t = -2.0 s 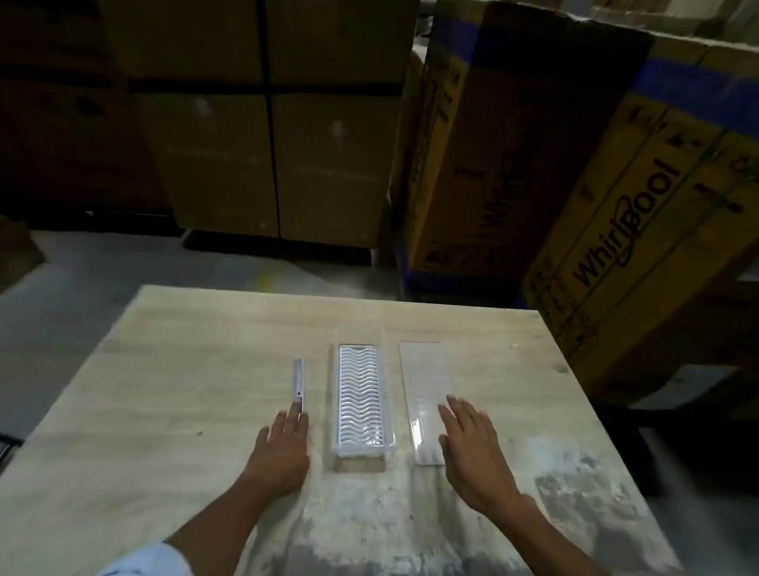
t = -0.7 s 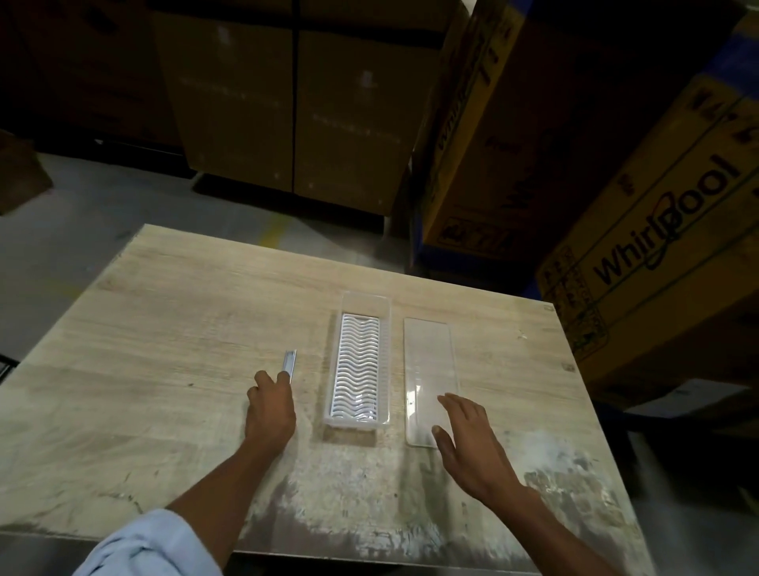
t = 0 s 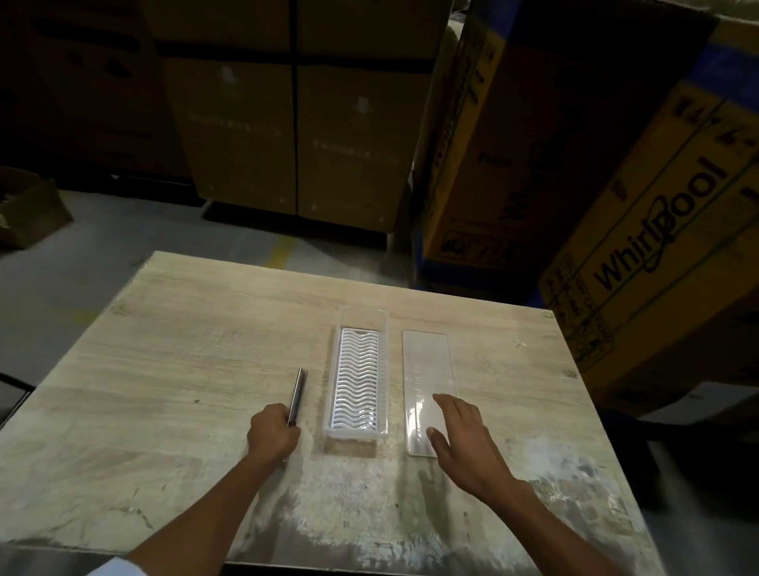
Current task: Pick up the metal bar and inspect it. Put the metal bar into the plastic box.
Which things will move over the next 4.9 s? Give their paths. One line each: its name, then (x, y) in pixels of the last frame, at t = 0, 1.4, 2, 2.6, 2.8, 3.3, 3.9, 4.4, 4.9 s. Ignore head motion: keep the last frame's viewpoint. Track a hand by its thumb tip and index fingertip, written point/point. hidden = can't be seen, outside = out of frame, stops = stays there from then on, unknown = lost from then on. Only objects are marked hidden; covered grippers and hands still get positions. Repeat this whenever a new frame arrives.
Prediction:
slim metal bar (utility knife): (294, 404) (444, 304) (454, 283) (464, 269) (463, 272) (463, 280) (458, 279) (454, 277) (441, 278)
left hand: (294, 432)/(293, 425) (461, 307)/(452, 322) (457, 320)/(455, 317) (465, 320)/(466, 314) (463, 324)/(466, 319) (464, 332)/(466, 326) (467, 317)/(469, 315) (447, 266)/(470, 289) (443, 259)/(464, 280)
right hand: (431, 425)/(435, 393) (441, 307)/(460, 245) (464, 271)/(485, 206) (477, 241)/(502, 170) (477, 244)/(502, 172) (474, 254)/(501, 180) (464, 273)/(488, 192) (451, 290)/(479, 207) (435, 311)/(460, 237)

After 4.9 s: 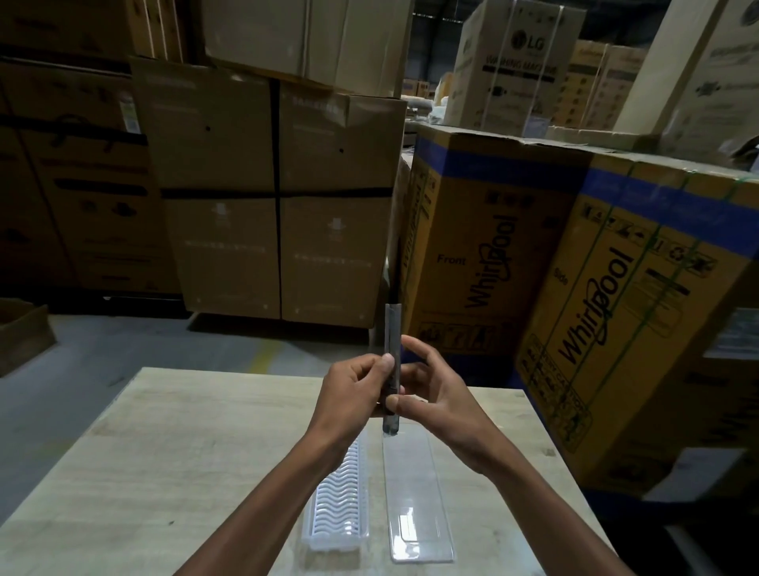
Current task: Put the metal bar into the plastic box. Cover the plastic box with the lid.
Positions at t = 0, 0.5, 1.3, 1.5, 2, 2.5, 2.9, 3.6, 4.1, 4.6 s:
slim metal bar (utility knife): (391, 369) (372, 380) (355, 399) (355, 402) (353, 443) (334, 463) (329, 468) (327, 465) (332, 471) (332, 471)
clear plastic lid: (415, 489) (415, 489) (415, 489) (415, 489) (415, 489) (415, 489) (415, 489) (415, 489) (402, 470) (413, 420)
left hand: (388, 354)/(406, 369) (374, 368)/(384, 386) (360, 393)/(368, 414) (359, 396)/(367, 417) (322, 402)/(300, 374) (301, 415)/(276, 383) (294, 417)/(271, 388) (295, 430)/(273, 405) (323, 455)/(299, 421) (317, 452)/(289, 454)
right hand: (386, 398)/(401, 335) (373, 413)/(377, 405) (351, 428)/(363, 427) (350, 430)/(362, 431) (354, 463)/(360, 470) (340, 484)/(342, 481) (339, 491)/(336, 485) (332, 457)/(343, 463) (381, 545)/(420, 519) (441, 448)/(449, 436)

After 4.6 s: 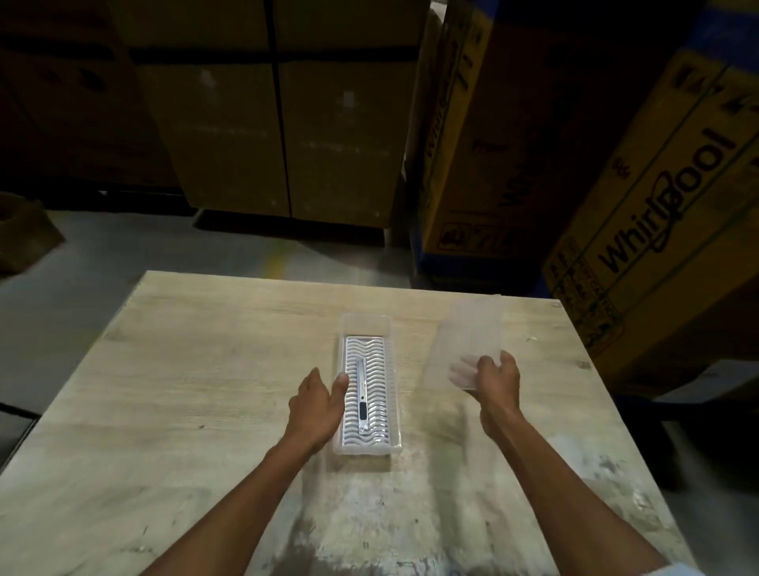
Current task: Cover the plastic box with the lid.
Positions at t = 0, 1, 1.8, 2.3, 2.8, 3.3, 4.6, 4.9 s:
clear plastic lid: (464, 347) (368, 370) (371, 379) stops
left hand: (346, 371)/(314, 368) (333, 375)/(364, 396) (341, 411)/(340, 409) (347, 416)/(338, 420) (342, 424)/(337, 432) (341, 429)/(337, 434) (349, 381)/(347, 335) (348, 387)/(354, 331)
right hand: (482, 367)/(489, 354) (395, 391)/(405, 364) (386, 415)/(399, 387) (394, 420)/(407, 415) (397, 436)/(406, 441) (395, 438)/(404, 446) (388, 452)/(389, 389) (389, 451)/(387, 391)

